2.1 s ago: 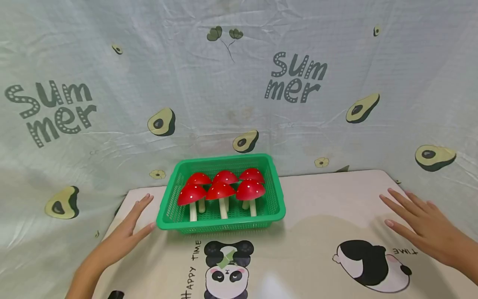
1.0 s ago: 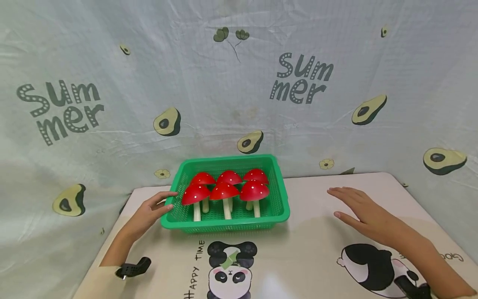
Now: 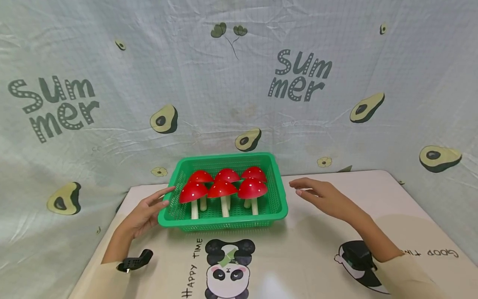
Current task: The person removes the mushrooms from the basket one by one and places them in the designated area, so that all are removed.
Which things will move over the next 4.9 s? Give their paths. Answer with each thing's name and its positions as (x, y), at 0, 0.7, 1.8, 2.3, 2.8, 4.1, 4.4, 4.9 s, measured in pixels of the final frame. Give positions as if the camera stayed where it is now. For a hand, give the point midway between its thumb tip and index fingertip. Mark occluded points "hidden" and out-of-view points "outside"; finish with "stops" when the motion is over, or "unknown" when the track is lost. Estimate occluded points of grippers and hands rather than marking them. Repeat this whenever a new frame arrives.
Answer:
right hand: (290, 189) (274, 180) (251, 174) (246, 179) (245, 186) (246, 187) (243, 185) (240, 186)

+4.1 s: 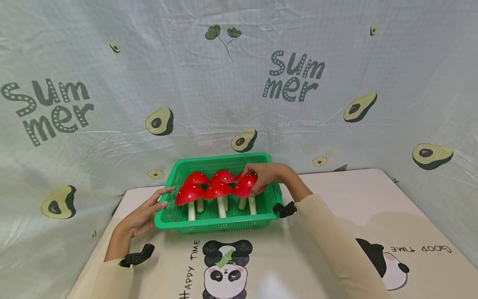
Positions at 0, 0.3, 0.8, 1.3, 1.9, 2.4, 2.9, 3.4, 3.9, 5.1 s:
red-capped toy mushroom: (249, 192) (248, 189) (247, 188) (246, 186) (253, 178) (260, 177) (274, 178) (284, 179) (293, 176) (306, 176)
right hand: (243, 187) (240, 185) (237, 186) (234, 183) (244, 171) (253, 169) (266, 168) (278, 169) (288, 166) (301, 166)

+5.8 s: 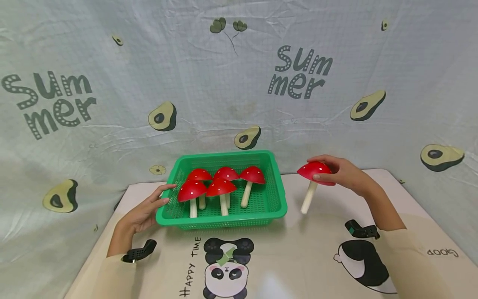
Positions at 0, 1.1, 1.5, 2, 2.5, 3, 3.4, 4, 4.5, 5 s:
red-capped toy mushroom: (314, 179) (304, 188) (303, 186) (301, 188) (303, 183) (299, 180) (298, 179) stops
right hand: (309, 170) (295, 181) (292, 180) (292, 183) (294, 177) (290, 174) (289, 174) (288, 174) (284, 177) (284, 172)

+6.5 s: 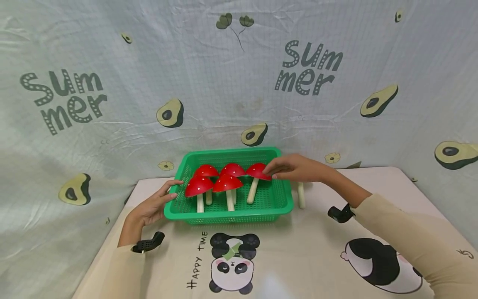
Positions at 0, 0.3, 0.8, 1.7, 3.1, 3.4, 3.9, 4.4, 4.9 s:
right hand: (266, 177) (264, 177) (254, 175) (234, 172) (222, 175) (221, 179) (221, 184) stops

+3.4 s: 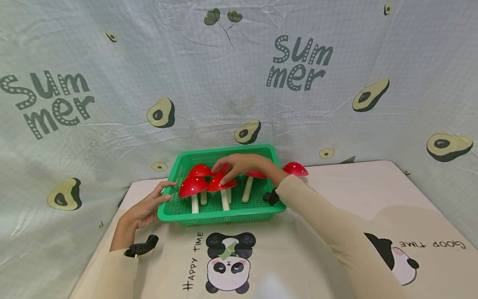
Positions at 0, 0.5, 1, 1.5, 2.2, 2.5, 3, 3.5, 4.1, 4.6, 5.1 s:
red-capped toy mushroom: (223, 189) (223, 189) (224, 188) (228, 182) (238, 177) (242, 173) (245, 169) (245, 172) (247, 177) (251, 179) (258, 169)
right hand: (214, 178) (215, 183) (217, 184) (217, 181) (225, 175) (227, 170) (229, 166) (231, 169) (235, 173) (242, 173) (250, 161)

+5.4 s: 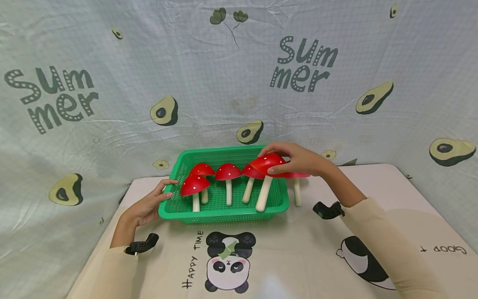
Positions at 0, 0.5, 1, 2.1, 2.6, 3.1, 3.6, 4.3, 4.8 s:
red-capped toy mushroom: (269, 173) (277, 176) (296, 182) (325, 187) (329, 187) (331, 186) stops
right hand: (260, 164) (270, 167) (287, 174) (316, 179) (321, 178) stops

